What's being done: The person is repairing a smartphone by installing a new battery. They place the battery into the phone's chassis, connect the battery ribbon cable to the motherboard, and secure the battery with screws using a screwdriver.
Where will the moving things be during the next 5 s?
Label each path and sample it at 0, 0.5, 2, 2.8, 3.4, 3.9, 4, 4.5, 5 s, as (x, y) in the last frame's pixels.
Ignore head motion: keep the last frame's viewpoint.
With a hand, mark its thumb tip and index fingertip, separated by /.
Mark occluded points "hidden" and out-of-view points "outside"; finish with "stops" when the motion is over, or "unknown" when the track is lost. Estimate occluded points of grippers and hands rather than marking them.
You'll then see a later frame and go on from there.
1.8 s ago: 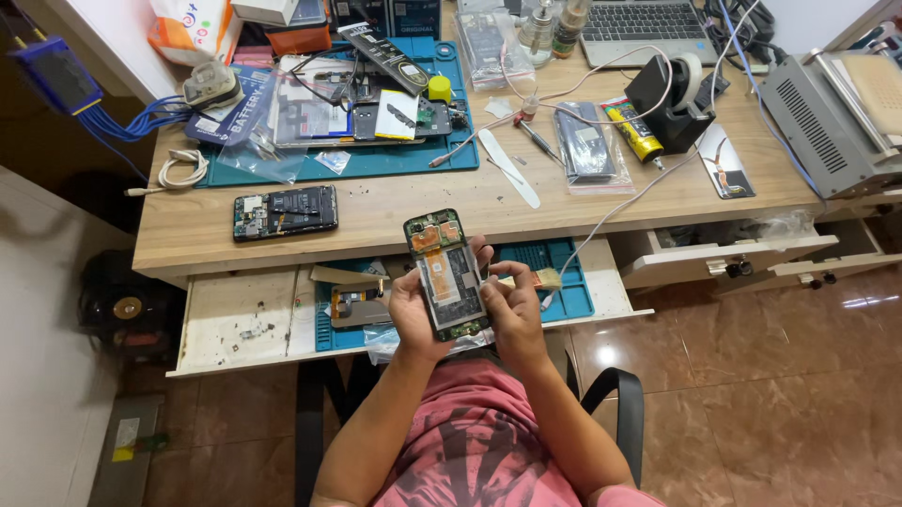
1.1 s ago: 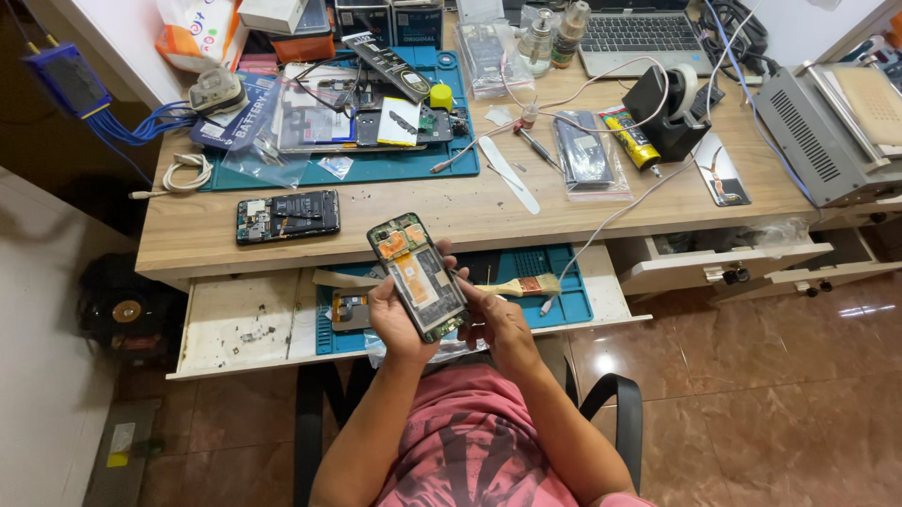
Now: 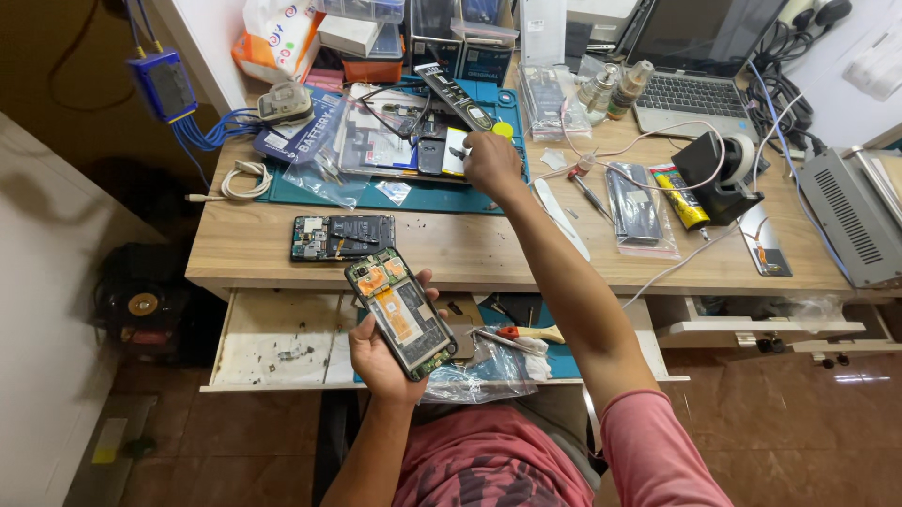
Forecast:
open smartphone with orange inner patches: (402, 313) (400, 314) (407, 316) (436, 310) (465, 311) (474, 318) (469, 314) (470, 318) (464, 321)
silver battery with yellow edges: (455, 152) hidden (445, 140) (513, 207) (516, 296) (505, 297) stops
left hand: (370, 317)/(393, 269) (369, 318)/(388, 270) (375, 319)/(398, 272) (404, 305)/(436, 269) (439, 302)/(477, 273) (509, 321)/(488, 298) (503, 313)/(484, 295) (516, 321)/(481, 290) (505, 322)/(474, 293)
right hand: (470, 157)/(466, 146) (454, 140)/(445, 133) (484, 145)/(483, 144) (542, 204)/(542, 182) (542, 278)/(537, 249) (540, 285)/(536, 243) (538, 299)/(532, 258) (522, 312)/(530, 283) (518, 322)/(516, 304)

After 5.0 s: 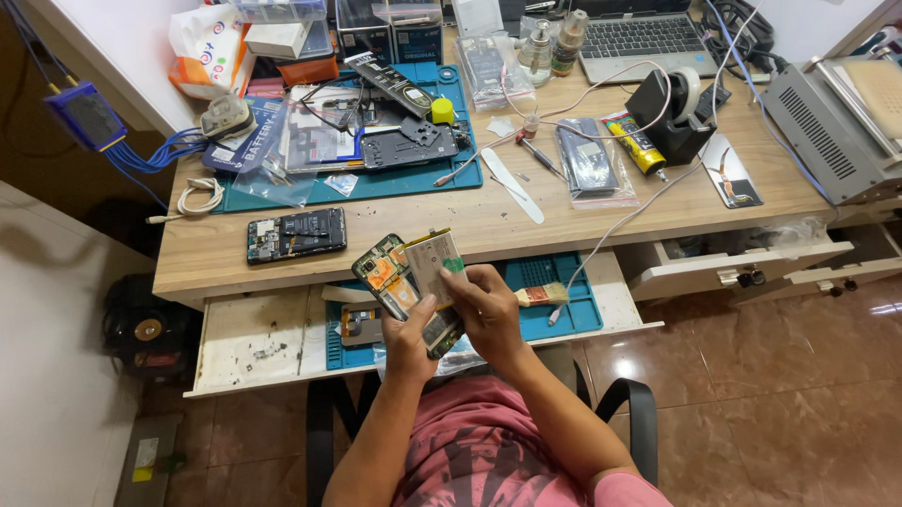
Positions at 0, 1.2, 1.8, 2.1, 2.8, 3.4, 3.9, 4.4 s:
open smartphone with orange inner patches: (403, 296) (415, 302) (419, 304) (418, 304) (418, 304) (442, 274) stops
silver battery with yellow edges: (435, 269) (454, 282) (457, 286) (458, 287) (456, 286) (479, 260) (533, 251) (489, 270)
left hand: (441, 291)/(412, 268) (457, 306)/(430, 284) (465, 307)/(436, 283) (462, 312)/(439, 291) (458, 308)/(438, 289) (479, 279)/(463, 256) (414, 244)/(460, 232) (414, 240)/(458, 228)
right hand: (454, 289)/(444, 271) (488, 275)/(471, 272) (473, 277)/(470, 281) (482, 280)/(472, 262) (477, 283)/(470, 268) (489, 261)/(493, 246) (546, 237)/(541, 224) (497, 261)/(501, 217)

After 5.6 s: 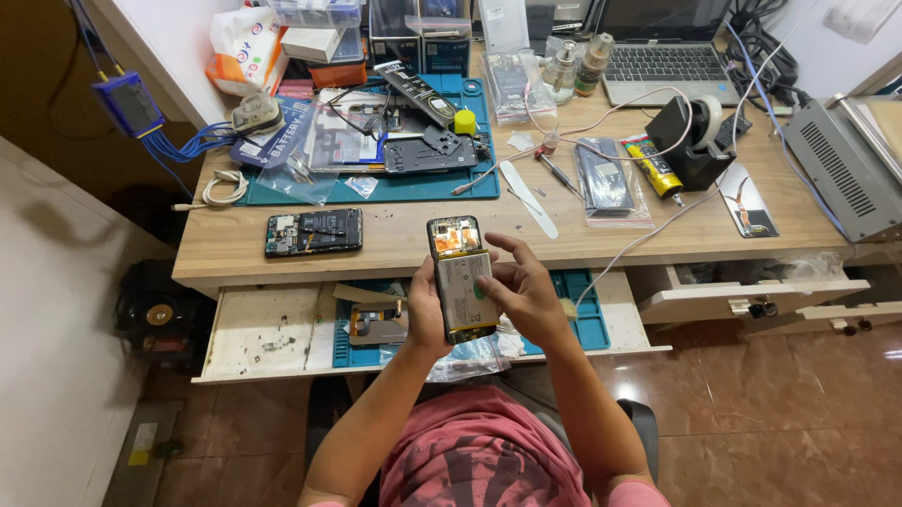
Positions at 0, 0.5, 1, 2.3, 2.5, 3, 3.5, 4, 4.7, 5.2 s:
open smartphone with orange inner patches: (461, 275) (458, 277) (444, 277) (485, 305) (486, 307) stops
silver battery with yellow edges: (467, 292) (464, 293) (451, 291) (485, 323) (486, 325) (486, 331) stops
left hand: (432, 251)/(471, 245) (424, 260)/(458, 248) (407, 266)/(446, 237) (496, 312)/(492, 292) (496, 311)/(493, 293) (497, 316)/(496, 298) stops
right hand: (481, 282)/(484, 239) (475, 278)/(480, 259) (474, 290)/(474, 268) (506, 291)/(510, 240) (500, 290)/(501, 239) (498, 291)/(498, 244) (501, 285)/(495, 247) (498, 296)/(506, 240) (500, 296)/(497, 292) (502, 296)/(502, 285)

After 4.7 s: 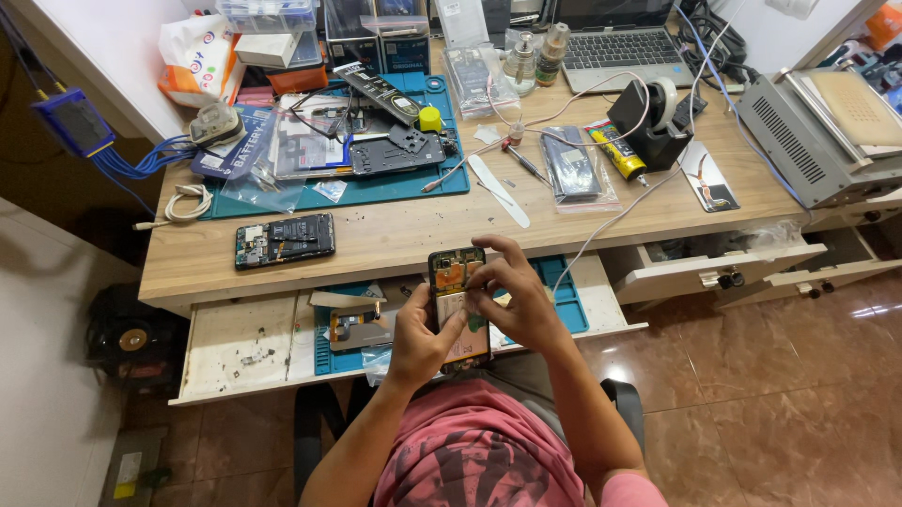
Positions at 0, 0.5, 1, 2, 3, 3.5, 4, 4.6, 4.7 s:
open smartphone with orange inner patches: (459, 304) (461, 307) (465, 307) (466, 311) (465, 313) (462, 312) (464, 314) (439, 285) (445, 284)
silver battery with yellow edges: (464, 327) (466, 328) (469, 328) (469, 333) (467, 334) (463, 333) (465, 335) (446, 299) (453, 297)
left hand: (470, 312)/(465, 290) (472, 316)/(467, 293) (475, 316)/(470, 295) (475, 320)/(470, 296) (474, 322)/(470, 299) (471, 319)/(467, 297) (473, 321)/(471, 298) (448, 285)/(437, 273) (411, 280)/(434, 271)
right hand: (474, 290)/(470, 286) (476, 290)/(474, 278) (477, 284)/(491, 248) (471, 290)/(470, 238) (473, 290)/(468, 249) (477, 286)/(470, 241) (471, 292)/(466, 252) (435, 346)/(450, 275) (442, 339)/(456, 274)

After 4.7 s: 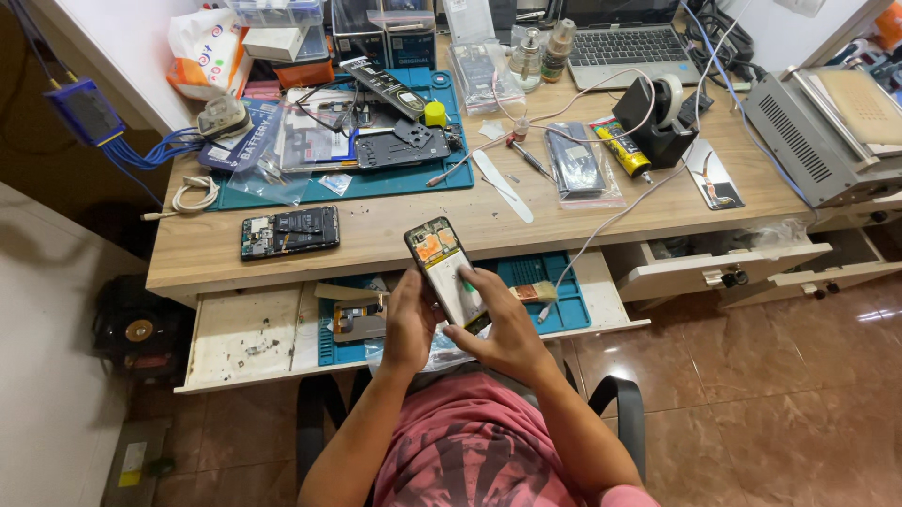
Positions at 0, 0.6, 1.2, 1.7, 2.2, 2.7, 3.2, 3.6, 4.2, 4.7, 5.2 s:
open smartphone with orange inner patches: (448, 276) (429, 318) (435, 322) (429, 304) (423, 293) (432, 302) (438, 306) (446, 315) stops
silver battery with yellow edges: (457, 289) (444, 336) (444, 339) (441, 314) hidden hidden hidden hidden hidden hidden hidden
silver screwdriver with red cap: (531, 161) (531, 161) (531, 161) (531, 161) (527, 158) (523, 156) (547, 176) (516, 289) (505, 293) stops
left hand: (414, 271)/(438, 263) (405, 278)/(424, 243) (388, 304)/(446, 246) (401, 282)/(417, 250) (399, 264)/(403, 241) (412, 272)/(417, 246) (420, 277)/(426, 249) (429, 283)/(432, 254) stops
right hand: (444, 330)/(459, 266) (450, 389)/(440, 308) (440, 388)/(452, 316) (462, 350)/(465, 290) (529, 169)/(535, 158) (534, 171)/(538, 153) (536, 180)/(544, 172) (496, 297)/(496, 285) (474, 299)/(488, 289) stops

